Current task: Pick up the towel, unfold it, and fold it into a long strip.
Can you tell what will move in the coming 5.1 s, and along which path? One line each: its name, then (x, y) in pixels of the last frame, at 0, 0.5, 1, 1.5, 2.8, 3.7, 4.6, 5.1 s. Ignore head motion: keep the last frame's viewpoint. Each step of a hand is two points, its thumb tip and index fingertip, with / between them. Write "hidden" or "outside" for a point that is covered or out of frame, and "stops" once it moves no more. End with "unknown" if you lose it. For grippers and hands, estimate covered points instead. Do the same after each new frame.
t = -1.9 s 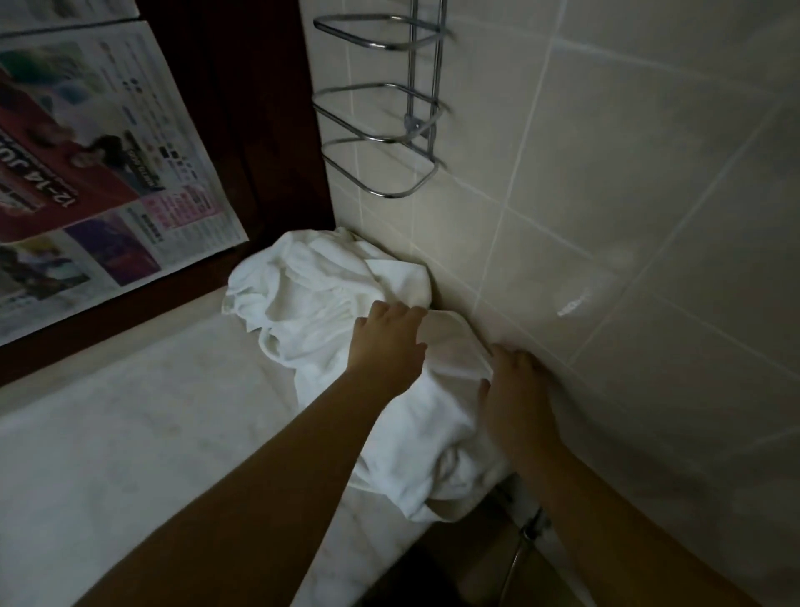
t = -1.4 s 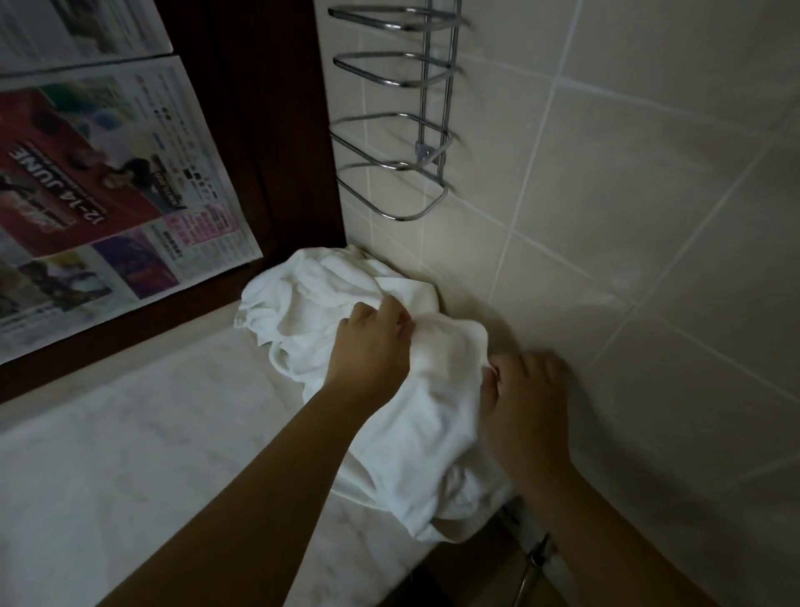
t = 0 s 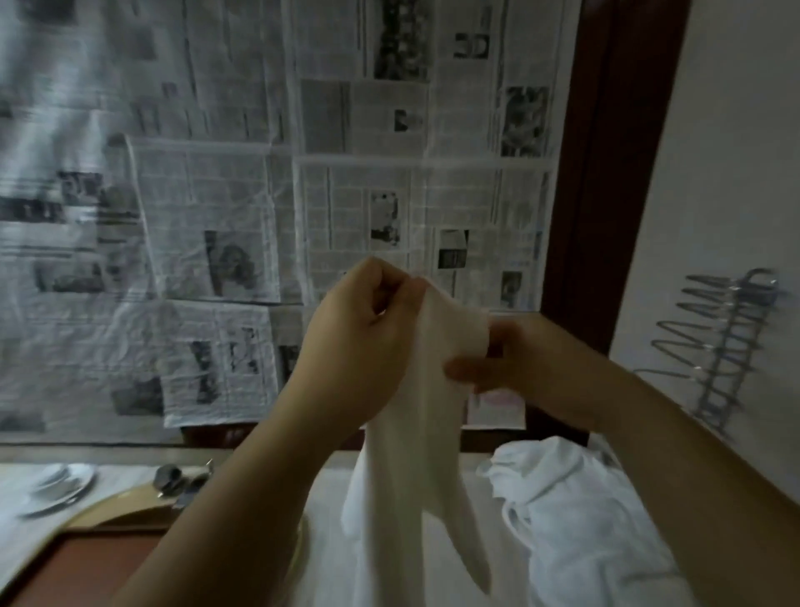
white hand towel: (410, 463) (456, 580) outside outside outside outside outside outside
left hand: (415, 279)/(418, 302) (400, 426)/(387, 426) (315, 565)/(320, 521) outside (339, 495)/(339, 493) (498, 580)/(473, 588) (364, 605)/outside outside
right hand: (445, 369)/(444, 355) (406, 418)/(410, 428) (434, 604)/(460, 590) outside (464, 502)/(469, 512) (458, 491)/(463, 502) (360, 518)/(360, 499) (357, 526)/(361, 500)

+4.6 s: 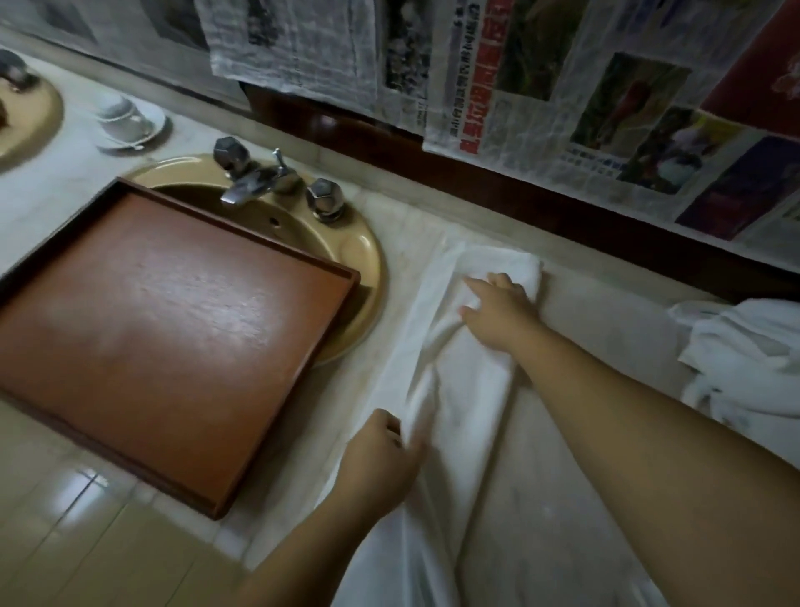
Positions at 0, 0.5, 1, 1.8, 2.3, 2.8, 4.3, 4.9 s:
white hand towel: (450, 413) (429, 440) (420, 447) (433, 418) (425, 416) (422, 418) (407, 425) (417, 411)
left hand: (426, 428)/(405, 438) (375, 574)/(350, 589) (302, 566)/(289, 571) (330, 496)/(320, 512) (315, 495)/(310, 514) (341, 444)/(335, 456) (432, 500)/(340, 430) (438, 503)/(342, 431)
right hand: (460, 305)/(469, 277) (453, 309)/(470, 276) (461, 291)/(468, 276) (451, 264)/(457, 249) (434, 248)/(448, 243) (440, 239)/(452, 236) (431, 407)/(392, 372) (448, 272)/(444, 238)

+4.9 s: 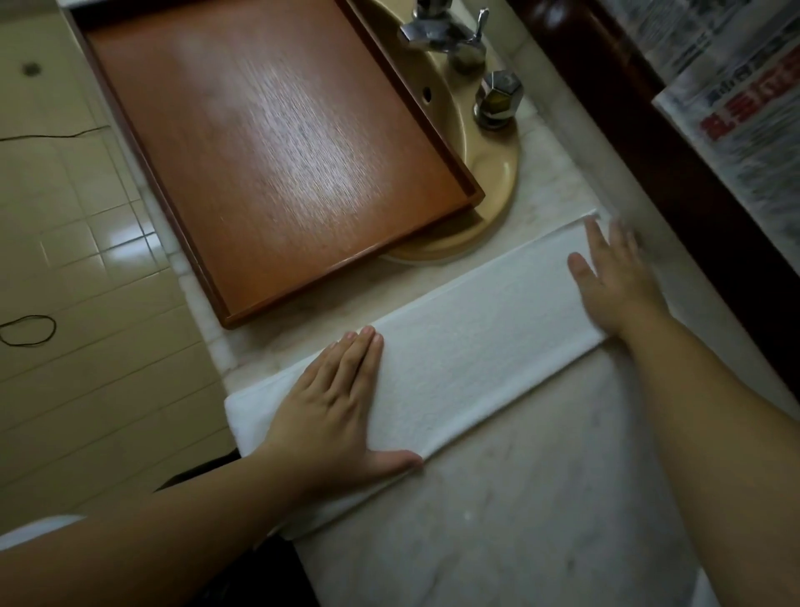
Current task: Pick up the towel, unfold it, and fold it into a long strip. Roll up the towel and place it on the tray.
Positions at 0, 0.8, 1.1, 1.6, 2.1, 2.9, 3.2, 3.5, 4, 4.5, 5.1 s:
white hand towel: (450, 363) (443, 370) (442, 360) (430, 366) (472, 346) (457, 361) (440, 371) (446, 370) (448, 373) (452, 374) (443, 392)
left hand: (423, 455)/(375, 331) (424, 457)/(391, 339) (414, 460)/(384, 341) (417, 454)/(387, 331) (423, 445)/(399, 324) (242, 444)/(289, 417) (237, 439)/(260, 437) (262, 416)/(276, 412) (277, 415)/(282, 411) (265, 404)/(292, 418) (242, 446)/(272, 445)
right hand: (571, 257)/(591, 221) (470, 293)/(530, 252) (512, 274)/(567, 238) (428, 330)/(458, 277) (492, 295)/(526, 251) (290, 536)/(346, 495) (296, 544)/(309, 523) (323, 530)/(327, 521) (316, 534)/(335, 517) (330, 537)/(334, 504) (298, 564)/(316, 538)

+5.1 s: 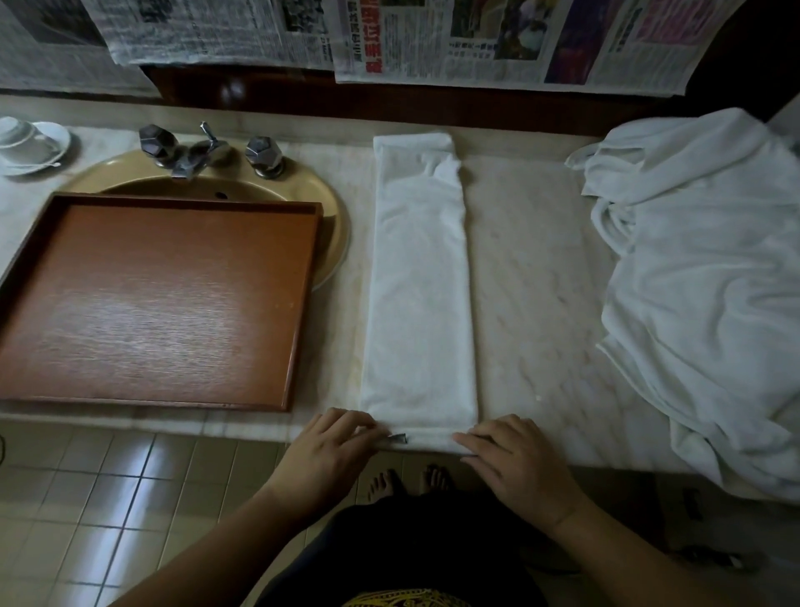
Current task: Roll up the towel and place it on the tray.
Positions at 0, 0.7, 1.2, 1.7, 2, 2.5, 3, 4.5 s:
white hand towel: (420, 298) (420, 284) (420, 284) (420, 274) (424, 273) (423, 264) (423, 267) (426, 258)
left hand: (373, 447)/(385, 427) (369, 411)/(390, 396) (382, 408)/(390, 392) (373, 383)/(391, 368) (383, 401)/(393, 368) (384, 349)/(383, 353) (382, 370)/(395, 349) (387, 332)/(389, 329)
right hand: (467, 452)/(459, 432) (464, 418)/(441, 406) (461, 410)/(454, 398) (470, 386)/(445, 377) (480, 399)/(459, 372) (469, 364)/(467, 359) (467, 379)/(452, 356) (473, 340)/(461, 335)

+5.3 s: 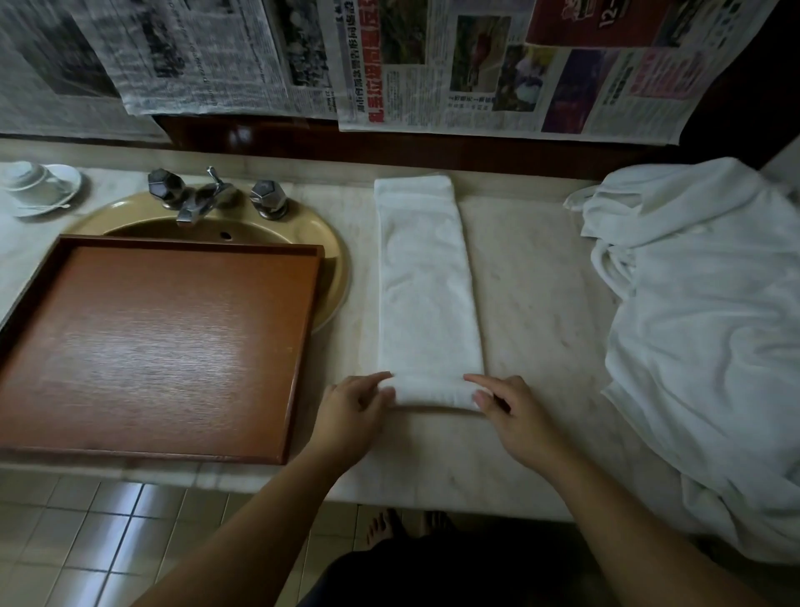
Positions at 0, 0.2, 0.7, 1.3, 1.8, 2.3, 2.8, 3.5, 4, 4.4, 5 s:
white hand towel: (428, 303) (428, 301) (431, 310) (432, 308) (435, 306) (438, 309) (441, 318) (444, 323) (446, 329) (451, 361) (451, 360)
left hand: (390, 388)/(389, 372) (391, 371)/(381, 358) (385, 403)/(388, 376) (395, 378)/(393, 367) (390, 366)/(390, 361) (413, 397)/(412, 366) (411, 362)/(398, 360) (413, 378)/(415, 364) (423, 389)/(411, 372) (428, 419)/(415, 403) (435, 414)/(417, 403)
right hand: (475, 393)/(463, 377) (473, 371)/(474, 364) (479, 416)/(474, 385) (479, 391)/(480, 383) (481, 373)/(475, 362) (482, 406)/(479, 371) (480, 368)/(481, 372) (488, 386)/(481, 370) (475, 406)/(486, 376) (492, 431)/(492, 406) (492, 431)/(498, 395)

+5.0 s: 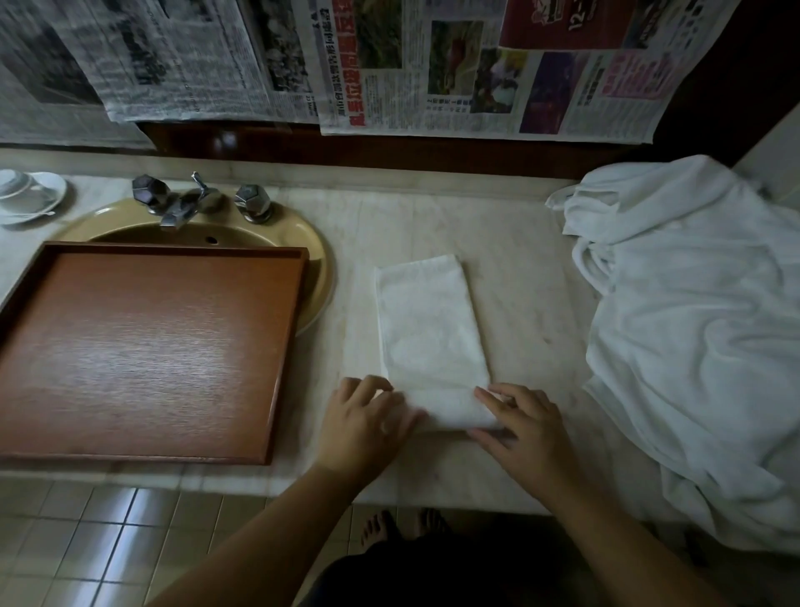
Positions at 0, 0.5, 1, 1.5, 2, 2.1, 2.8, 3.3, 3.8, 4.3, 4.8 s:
white hand towel: (432, 358) (432, 348) (437, 349) (436, 334) (444, 336) (443, 331) (442, 325) (432, 312) (443, 346) (443, 350) (430, 343)
left hand: (416, 411)/(400, 401) (402, 370)/(386, 392) (414, 400)/(399, 370) (411, 335)/(381, 328) (415, 358)/(402, 342) (411, 341)/(403, 350) (412, 356)/(398, 327) (394, 309)/(391, 333) (417, 373)/(403, 337) (409, 339)/(396, 347) (412, 321)/(393, 363)
right hand: (473, 427)/(479, 391) (476, 366)/(477, 361) (486, 403)/(484, 366) (476, 344)/(486, 336) (489, 368)/(487, 335) (485, 352)/(483, 329) (482, 357)/(480, 317) (460, 295)/(460, 294) (473, 374)/(479, 329) (472, 338)/(474, 340) (448, 379)/(452, 319)

